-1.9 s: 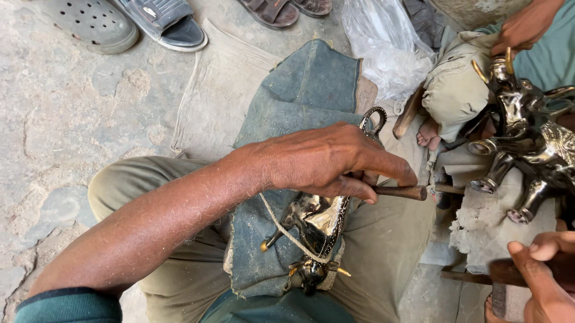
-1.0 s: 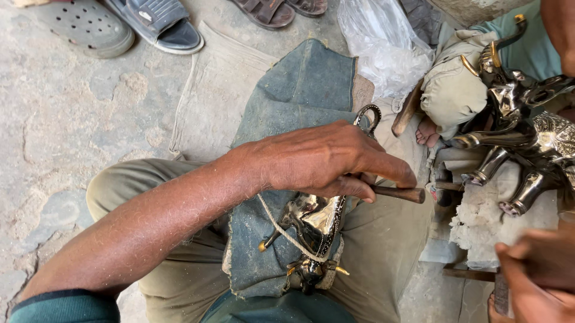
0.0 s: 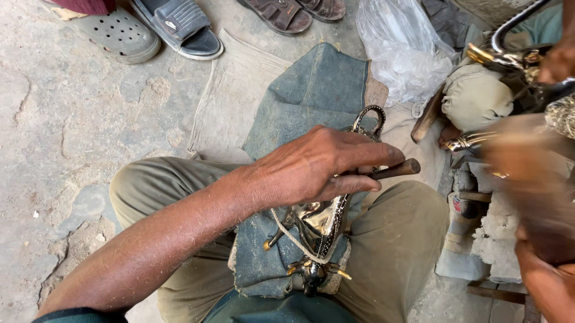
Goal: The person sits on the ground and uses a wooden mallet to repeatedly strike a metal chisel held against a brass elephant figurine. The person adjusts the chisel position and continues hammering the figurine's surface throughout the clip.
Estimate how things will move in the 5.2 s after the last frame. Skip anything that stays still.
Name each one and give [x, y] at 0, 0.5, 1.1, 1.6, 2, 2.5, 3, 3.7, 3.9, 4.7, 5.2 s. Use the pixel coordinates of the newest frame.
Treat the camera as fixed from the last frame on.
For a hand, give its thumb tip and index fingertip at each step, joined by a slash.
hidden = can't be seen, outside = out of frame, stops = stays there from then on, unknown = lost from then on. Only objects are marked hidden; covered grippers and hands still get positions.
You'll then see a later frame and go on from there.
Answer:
wooden mallet: [535, 193] [521, 204] [549, 259] outside [554, 278] outside outside outside [556, 290] [559, 218] [535, 187]
metal chisel: [385, 172] [384, 177] [382, 181] [382, 182] [381, 183] [382, 185] [378, 187] [375, 187] [377, 188] [391, 162] [399, 175]
left hand: [378, 192]/[403, 156] [377, 196]/[408, 164] [373, 199]/[406, 170] [373, 200]/[409, 173] [371, 199]/[408, 175] [369, 203]/[409, 180] [367, 205]/[407, 181] [364, 208]/[405, 187] [364, 208]/[406, 184] [384, 185]/[407, 148] [391, 190]/[412, 160]
right hand: [554, 230]/[548, 217] [560, 237]/[549, 233] [545, 244]/[552, 250] [553, 252]/[561, 266] [554, 251]/[565, 264] [551, 258]/[565, 267] [550, 262]/[567, 269] [552, 269]/outside [548, 269]/[574, 270] [498, 248]/[516, 229] [501, 223]/[501, 219]

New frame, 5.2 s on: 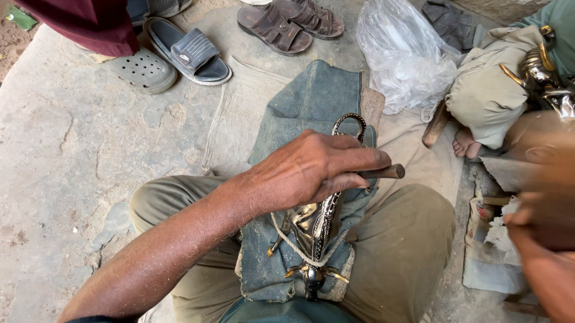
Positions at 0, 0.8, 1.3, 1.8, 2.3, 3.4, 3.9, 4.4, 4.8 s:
wooden mallet: [550, 184] [498, 159] [445, 159] [522, 161] [468, 119] [407, 160] [505, 183] [488, 123] [507, 88]
metal chisel: [373, 173] [376, 165] [366, 165] [374, 168] [368, 167] [364, 179] [362, 177] [373, 180] [365, 170]
left hand: [366, 188]/[385, 159] [372, 182]/[377, 152] [368, 183]/[368, 152] [374, 189]/[379, 156] [367, 189]/[368, 161] [365, 197]/[363, 169] [365, 201]/[361, 163] [368, 198]/[374, 167] [367, 192]/[364, 165]
right hand: [517, 225]/[517, 220] [479, 187]/[490, 162] [501, 199]/[504, 177] [474, 184]/[487, 164] [473, 180]/[479, 181] [462, 186]/[468, 160] [466, 180]/[480, 160] [453, 181]/[459, 155] [464, 160]/[473, 132]

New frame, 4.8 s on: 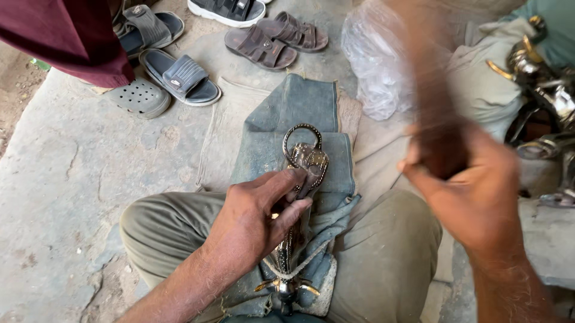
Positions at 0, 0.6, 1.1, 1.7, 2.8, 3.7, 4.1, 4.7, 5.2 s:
wooden mallet: [433, 94] [397, 156] [385, 169] [425, 201] [441, 181] [460, 176] [509, 194] [505, 195] [500, 218]
metal chisel: [305, 184] [182, 197] [222, 188] [318, 180] [319, 185] [319, 181] [311, 170] [305, 189] [313, 188]
left hand: [308, 205]/[305, 179] [190, 209]/[180, 194] [232, 212]/[221, 195] [315, 200]/[325, 165] [313, 202]/[326, 170] [312, 200]/[327, 169] [305, 194]/[317, 160] [304, 210]/[306, 176] [307, 210]/[317, 174]
right hand: [405, 167]/[407, 139] [366, 187]/[375, 165] [361, 191]/[366, 173] [385, 215]/[407, 172] [468, 218]/[475, 202] [477, 222]/[485, 214] [472, 219]/[483, 214] [476, 220]/[487, 222] [471, 223]/[478, 207]

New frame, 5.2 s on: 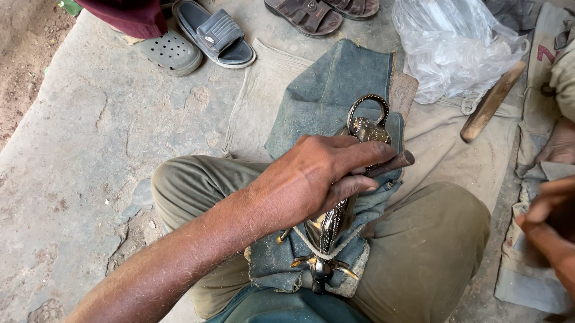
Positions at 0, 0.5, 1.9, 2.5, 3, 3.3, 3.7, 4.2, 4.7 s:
wooden mallet: [559, 224] [553, 229] outside [517, 247] outside [560, 241] [546, 186] [551, 235] hidden
metal chisel: [385, 167] [387, 172] [371, 186] [376, 198] [372, 171] [382, 172] [384, 173] [304, 156] [277, 199]
left hand: [375, 191]/[392, 151] [380, 191]/[396, 155] [356, 205]/[395, 179] [364, 211]/[400, 180] [364, 195]/[381, 154] [370, 195]/[390, 155] [371, 194]/[386, 160] [311, 197]/[311, 156] [281, 221]/[272, 198]
right hand: [522, 225]/[533, 209] [523, 216]/[533, 203] outside [538, 280]/[544, 267] [533, 244]/[538, 233] [532, 233]/[541, 221] [514, 234]/[520, 227] [505, 239]/[520, 231] [417, 267]/[420, 264]

